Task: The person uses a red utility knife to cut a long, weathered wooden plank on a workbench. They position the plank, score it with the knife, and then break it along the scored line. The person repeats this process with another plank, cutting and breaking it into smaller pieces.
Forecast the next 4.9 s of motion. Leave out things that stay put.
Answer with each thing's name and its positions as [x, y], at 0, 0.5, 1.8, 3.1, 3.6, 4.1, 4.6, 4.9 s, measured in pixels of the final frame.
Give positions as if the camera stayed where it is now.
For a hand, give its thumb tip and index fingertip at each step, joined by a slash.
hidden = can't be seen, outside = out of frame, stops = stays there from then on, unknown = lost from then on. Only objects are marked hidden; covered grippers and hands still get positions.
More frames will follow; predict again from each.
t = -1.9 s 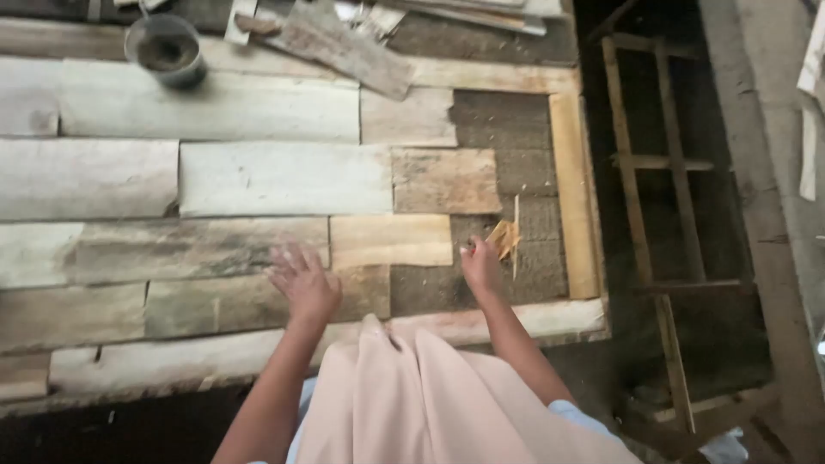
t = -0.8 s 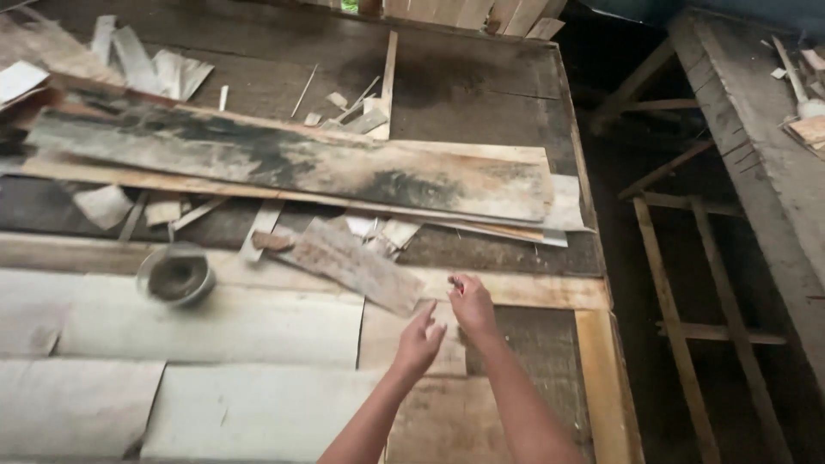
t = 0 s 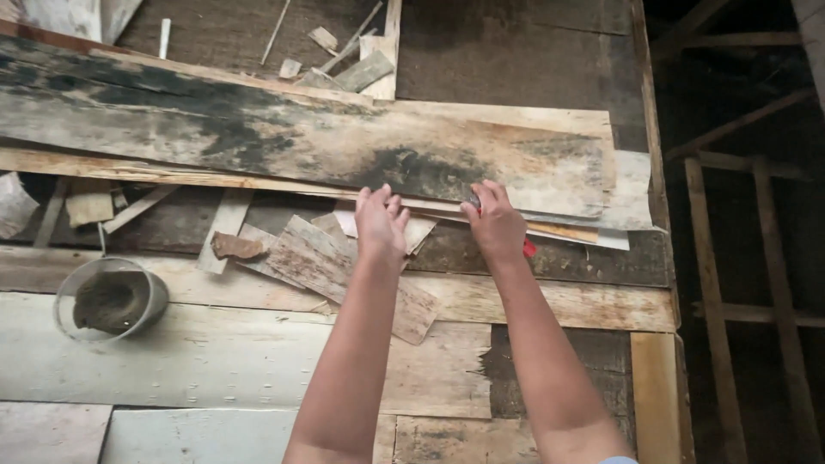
red utility knife: [518, 240] [534, 211] outside outside outside outside outside outside
long weathered plank with dark stains: [284, 139] [274, 106] [260, 267] [249, 425] [273, 405] [276, 361] [286, 375] [288, 374]
left hand: [385, 187]/[365, 194] [375, 170]/[353, 158] [356, 408]/[347, 375] outside [322, 461]/outside [322, 455]/[304, 452] outside outside
right hand: [462, 208]/[473, 188] [494, 171]/[494, 163] outside outside outside outside outside outside

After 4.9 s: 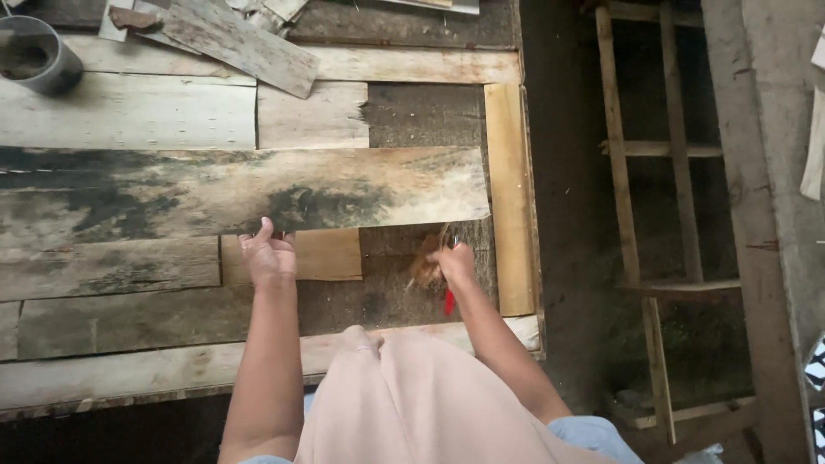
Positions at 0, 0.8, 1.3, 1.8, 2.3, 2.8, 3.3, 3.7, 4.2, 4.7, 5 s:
red utility knife: [451, 284] [472, 241] [471, 240] [476, 244] [477, 245] [477, 245] hidden hidden hidden [416, 224] [395, 199]
long weathered plank with dark stains: [226, 193] [222, 183] [242, 187] [252, 184] [252, 179] [257, 178] [261, 173] [258, 177] [236, 180] stops
bunch of orange wood scraps: [427, 262] [428, 279] stops
left hand: [265, 219]/[252, 224] [286, 211]/[274, 209] [293, 223]/[283, 217] [292, 222]/[282, 215] [294, 208]/[292, 227] [405, 201]/[401, 170] [409, 209]/[404, 169] [404, 207]/[403, 171] [376, 199]/[360, 157] [375, 196]/[360, 157] [367, 204]/[359, 160]
right hand: [431, 258]/[438, 256] [475, 205]/[479, 216] [473, 204]/[481, 214] [477, 204]/[475, 215] [477, 206]/[472, 216] [476, 205]/[472, 216] [466, 200]/[480, 178] [464, 196]/[480, 176] [470, 197]/[484, 180] [398, 190]/[398, 200] [381, 171]/[388, 175]

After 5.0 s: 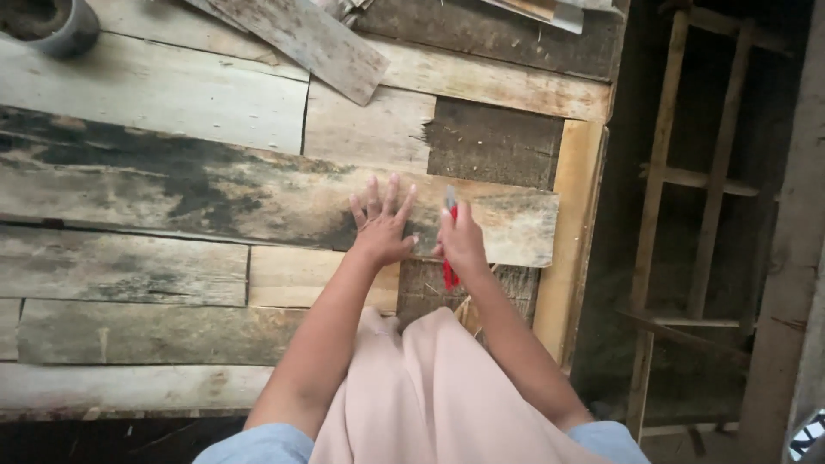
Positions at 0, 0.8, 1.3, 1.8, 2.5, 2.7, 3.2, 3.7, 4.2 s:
red utility knife: [450, 242] [435, 244] [433, 263] [429, 310] [435, 248] [435, 247] [440, 260] [438, 300] [438, 330]
left hand: [418, 241]/[416, 190] [415, 243]/[414, 190] [415, 245]/[413, 189] [413, 241]/[412, 190] [415, 257]/[414, 189] stops
right hand: [441, 210]/[446, 212] [422, 200]/[429, 205] [413, 222]/[420, 222] [419, 264]/[424, 268] [423, 198]/[431, 206] [421, 198]/[430, 206] [419, 212]/[428, 215] [419, 247]/[427, 252] [416, 278]/[424, 282]

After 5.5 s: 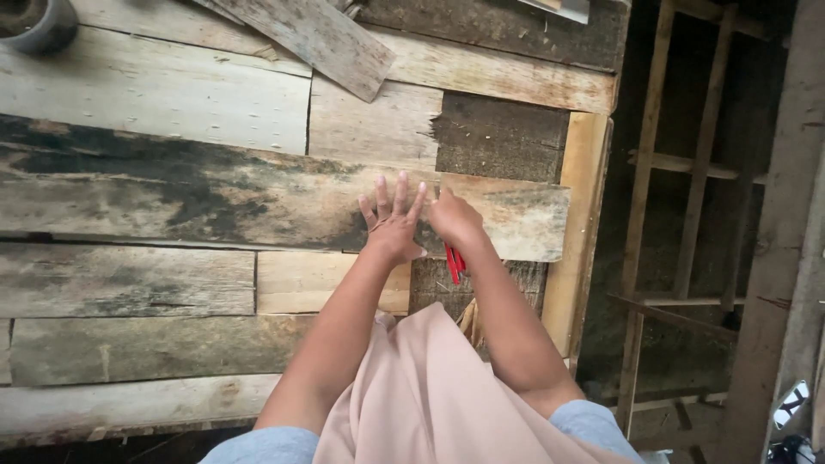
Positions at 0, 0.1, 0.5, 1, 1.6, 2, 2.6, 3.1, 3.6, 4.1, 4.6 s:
red utility knife: [452, 255] [452, 262] [451, 296] [455, 338] [446, 249] [453, 242] [451, 295] [513, 285] [563, 276] [604, 275] [574, 272]
left hand: [425, 252]/[424, 184] [425, 252]/[424, 185] [426, 254]/[423, 185] [426, 251]/[424, 183] [426, 254]/[424, 186] [426, 255]/[425, 185] [424, 254]/[425, 187] [428, 255]/[425, 186] [429, 224]/[426, 187] stops
right hand: [426, 206]/[433, 208] [430, 214]/[435, 215] [433, 241]/[436, 243] [428, 278]/[429, 287] [432, 189]/[438, 196] [431, 190]/[435, 195] [433, 242]/[440, 232] [442, 262]/[435, 282] [551, 249]/[558, 252] [580, 252]/[589, 242] [541, 269]/[563, 251]

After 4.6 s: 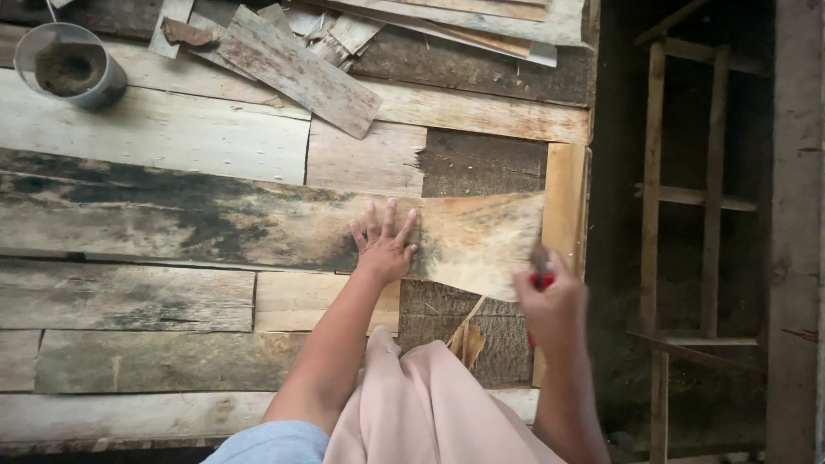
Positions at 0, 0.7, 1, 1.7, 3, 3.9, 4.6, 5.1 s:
red utility knife: [540, 281] [487, 272] [436, 263] [429, 268] [434, 255] [425, 318] [448, 315] [448, 315]
long weathered plank with dark stains: [271, 226] [271, 223] [272, 224] [273, 225] [270, 226] [265, 223] [258, 223] [244, 220]
left hand: [418, 246]/[415, 214] [416, 247]/[414, 214] [415, 256]/[414, 214] [410, 266]/[413, 215] [413, 264]/[413, 213] [415, 268]/[414, 214] [419, 244]/[412, 208] [418, 243]/[414, 206]
right hand: [508, 278]/[530, 262] [480, 231]/[478, 235] [424, 217]/[432, 225] [398, 218]/[415, 225] [408, 215]/[419, 214] [415, 255]/[423, 258] [539, 246]/[555, 234] [512, 237]/[521, 217]

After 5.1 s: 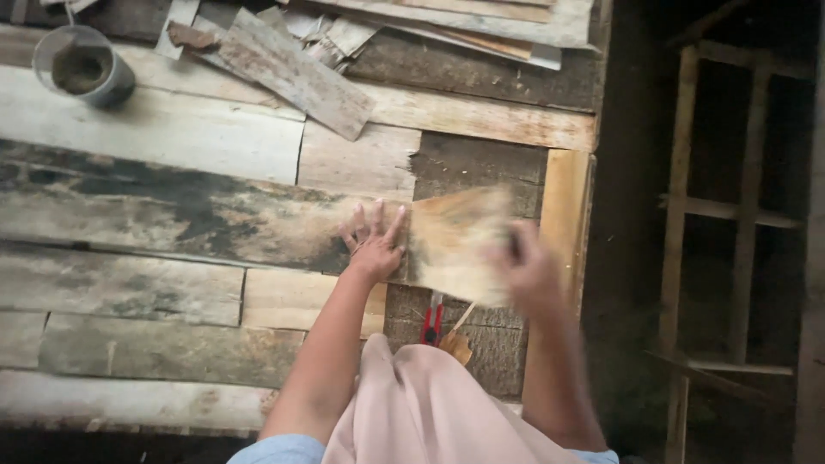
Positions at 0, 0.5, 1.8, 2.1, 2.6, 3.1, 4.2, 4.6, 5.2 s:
red utility knife: [432, 322] [432, 322] [433, 273] [415, 259] [419, 260] [413, 260] [484, 264] [538, 287] [543, 245]
short rectangular plank piece: [458, 245] [473, 232] [475, 240] [475, 240] [475, 240] [475, 240] [478, 240] [513, 222] [508, 176]
left hand: [406, 248]/[404, 211] [404, 250]/[404, 212] [405, 248]/[405, 210] [400, 251]/[406, 208] [403, 246]/[403, 210] [402, 246]/[404, 211] [427, 247]/[411, 229] [447, 242]/[446, 230] [402, 203]/[410, 175]
right hand: [488, 247]/[500, 227] [536, 230]/[544, 214] [431, 238]/[426, 246] [412, 225]/[410, 233] [410, 222]/[416, 230] [383, 206]/[407, 225] [476, 270]/[486, 260] [564, 246]/[549, 257] [553, 217]/[558, 224]

